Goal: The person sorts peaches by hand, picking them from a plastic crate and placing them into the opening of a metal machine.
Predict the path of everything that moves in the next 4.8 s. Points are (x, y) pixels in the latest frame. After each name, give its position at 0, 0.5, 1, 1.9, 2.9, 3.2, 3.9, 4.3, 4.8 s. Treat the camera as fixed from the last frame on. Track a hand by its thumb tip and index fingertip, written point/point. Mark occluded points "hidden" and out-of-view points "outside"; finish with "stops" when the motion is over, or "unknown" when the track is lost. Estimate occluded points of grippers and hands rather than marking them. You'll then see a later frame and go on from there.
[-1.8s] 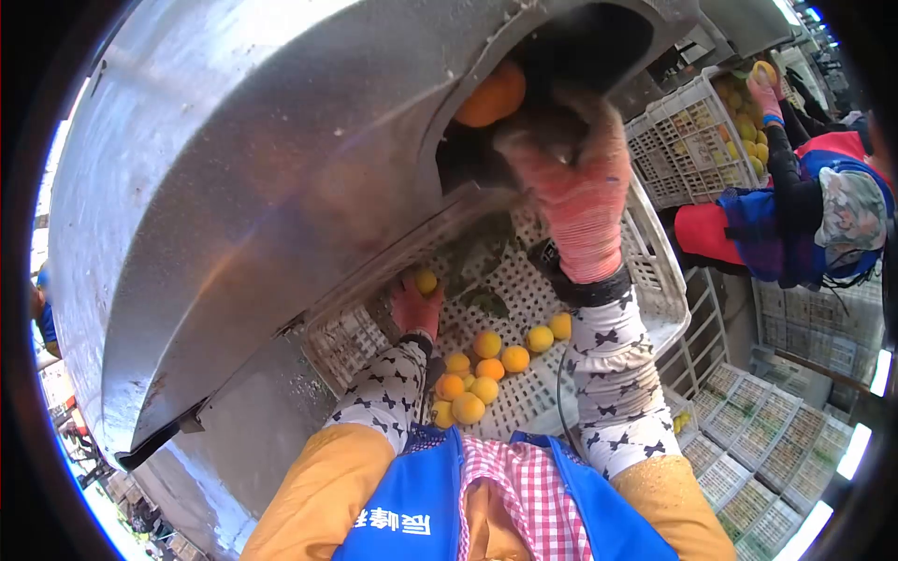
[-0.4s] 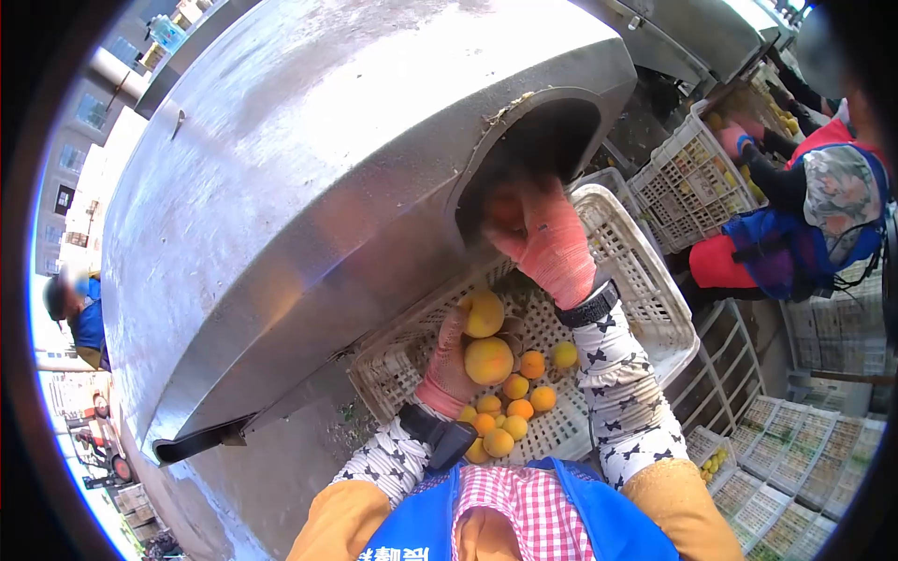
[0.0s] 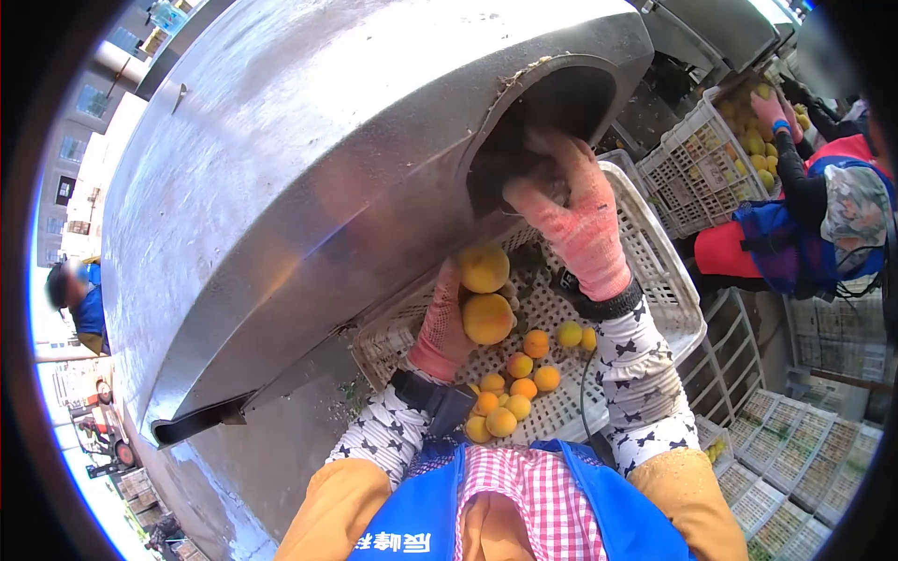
yellow peach: (484, 266) (509, 247) (517, 208) hidden hidden hidden hidden hidden hidden
yellow peach: (487, 318) (491, 311) (504, 278) (493, 313) (512, 175) hidden hidden hidden hidden
orange peach: (536, 344) (536, 344) (536, 344) (536, 344) (536, 344) (536, 344) (520, 325) (485, 293) (500, 316)
yellow-green peach: (568, 334) (568, 334) (568, 334) (568, 334) (568, 334) (568, 334) (557, 238) (514, 180) hidden
yellow peach: (519, 365) (519, 365) (519, 365) (519, 365) (519, 365) (519, 361) (518, 353) (483, 338) (474, 366)
left hand: (446, 261)/(496, 261) (476, 253)/(508, 236) (490, 219)/(512, 208) (504, 304)/(502, 272) (505, 297)/(511, 291) (538, 361)/(515, 329) (531, 329)/(525, 319) (474, 294)/(500, 295) (465, 289)/(494, 271)
right hand: (509, 193)/(529, 138) (513, 291)/(531, 220) (523, 232)/(532, 159) (498, 160)/(521, 119) (487, 182)/(527, 138) (564, 189)/(576, 162) (544, 273)/(556, 202) (500, 190)/(524, 140) (511, 333)/(515, 249)

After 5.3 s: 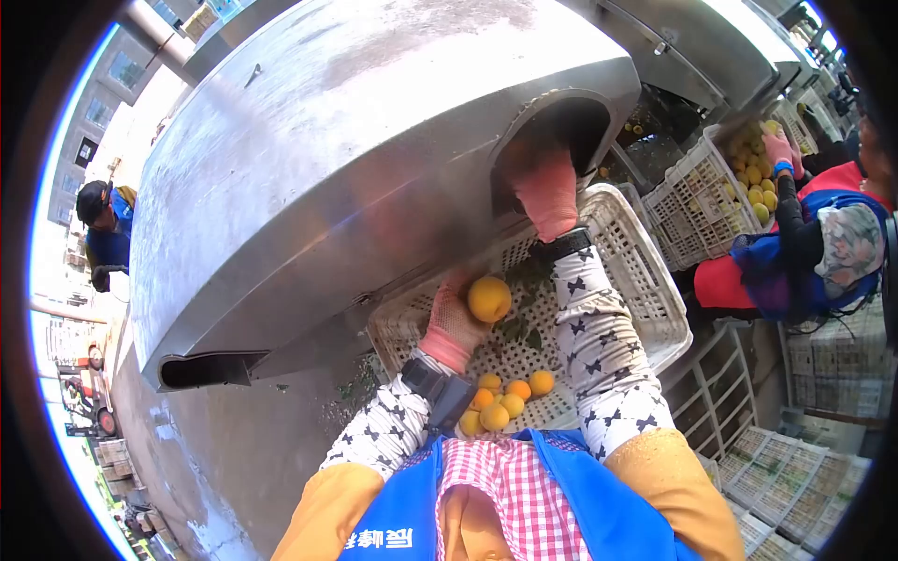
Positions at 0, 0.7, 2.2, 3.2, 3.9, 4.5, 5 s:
yellow peach: (488, 299) (533, 210) hidden hidden hidden hidden hidden
yellow peach: (585, 346) (585, 346) (540, 189) (539, 193) hidden hidden hidden
yellow peach: (490, 383) (490, 383) (518, 370) (517, 282) (528, 256) hidden hidden
orange peach: (481, 398) (481, 398) hidden (490, 307) (495, 297) (496, 275) (522, 182)
left hand: (489, 289)/(486, 267) (492, 253)/(517, 268) (527, 380)/(505, 364) (487, 268)/(523, 271) (504, 255)/(521, 237) (489, 250)/(497, 242) (510, 301)/(503, 297)
right hand: (508, 175)/(528, 150) (517, 235)/(544, 184) (525, 218)/(552, 169) (522, 206)/(547, 173) (532, 288)/(536, 228) (518, 209)/(541, 150) (514, 193)/(523, 166)

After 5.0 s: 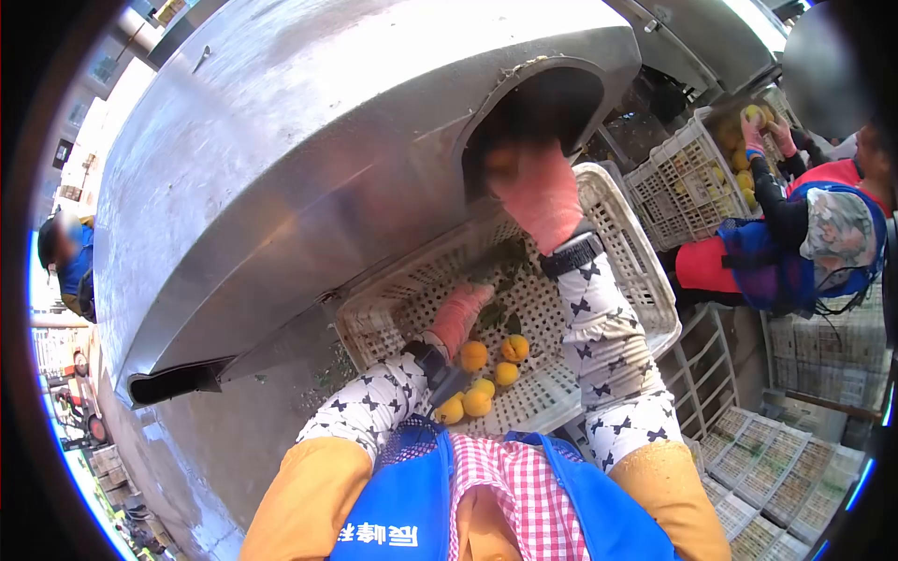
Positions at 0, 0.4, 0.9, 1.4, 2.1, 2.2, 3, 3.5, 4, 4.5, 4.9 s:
orange-red peach: hidden (576, 282) (573, 249) hidden hidden hidden hidden hidden hidden hidden hidden
orange peach: (515, 348) (515, 348) (510, 344) (506, 340) (531, 245) (532, 186) hidden hidden hidden hidden hidden
orange peach: (473, 355) (480, 350) hidden hidden (486, 285) (496, 260) (509, 186) hidden hidden hidden hidden
yellow-green peach: hidden (599, 314) (599, 314) (599, 314) (599, 314) (599, 314) (599, 314) (599, 314) (566, 285) (548, 260) (488, 151)
left hand: (487, 289)/(480, 284) (497, 363)/(480, 341) (509, 362)/(518, 346) (510, 353)/(507, 337) (493, 211)/(530, 219) (493, 205)/(521, 207) (485, 234)/(514, 237) (508, 397)/(489, 368) (511, 391)/(514, 373) (531, 252)/(550, 246) (494, 381)/(478, 360)
right hand: (491, 174)/(502, 144) (585, 281)/(590, 265) (565, 266)/(571, 224) (486, 155)/(504, 125) (526, 275)/(537, 192) (518, 227)/(540, 157) (501, 223)/(523, 159) (585, 284)/(589, 273) (571, 287)/(565, 280) (545, 278)/(570, 229) (491, 158)/(506, 124)

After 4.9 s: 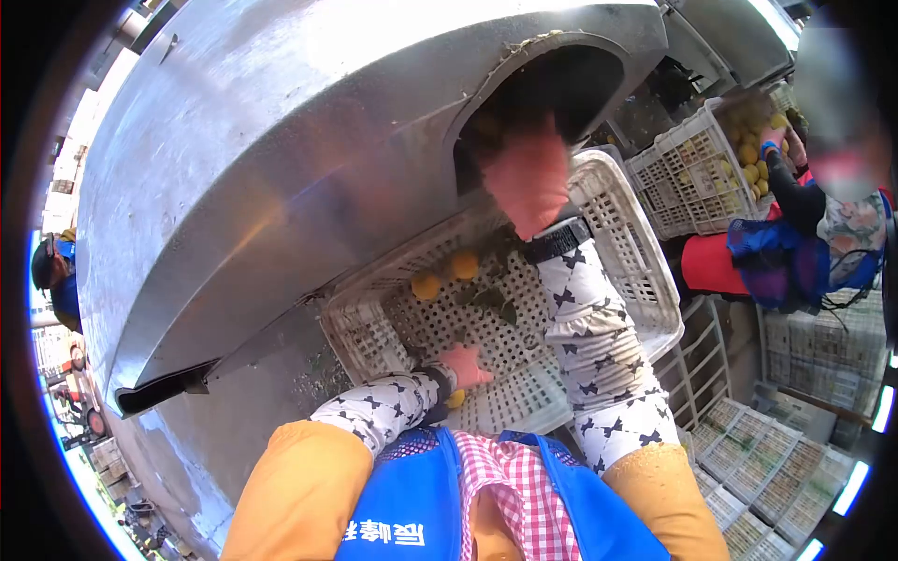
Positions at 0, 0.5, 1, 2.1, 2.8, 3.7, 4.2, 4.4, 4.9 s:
yellow peach: hidden (557, 225) (572, 236) (496, 256) (515, 165) hidden hidden hidden hidden
yellow peach: (425, 285) (469, 260) (533, 224) (410, 404) (398, 396) (469, 340) (517, 313) (526, 201) hidden
yellow peach: (464, 264) (464, 264) (515, 234) (423, 267) (446, 253) (497, 89) hidden hidden hidden
yellow peach: (455, 397) (455, 397) (455, 397) (455, 397) (455, 397) (455, 397) (455, 397) (455, 397) (487, 351)
left hand: (487, 375)/(471, 352) (474, 311)/(455, 301) (521, 289)/(528, 253) (365, 257)/(468, 250) (439, 261)/(459, 234) (466, 254)/(476, 235) (486, 256)/(503, 218) (489, 289)/(495, 273) (469, 395)/(464, 380)
right hand: (488, 145)/(506, 107) (554, 231)/(562, 211) (572, 246)/(576, 198) (486, 304)/(497, 219) (489, 176)/(526, 124) (488, 171)/(517, 105) (496, 295)/(524, 219) (498, 216)/(529, 157) (553, 242)/(567, 199)

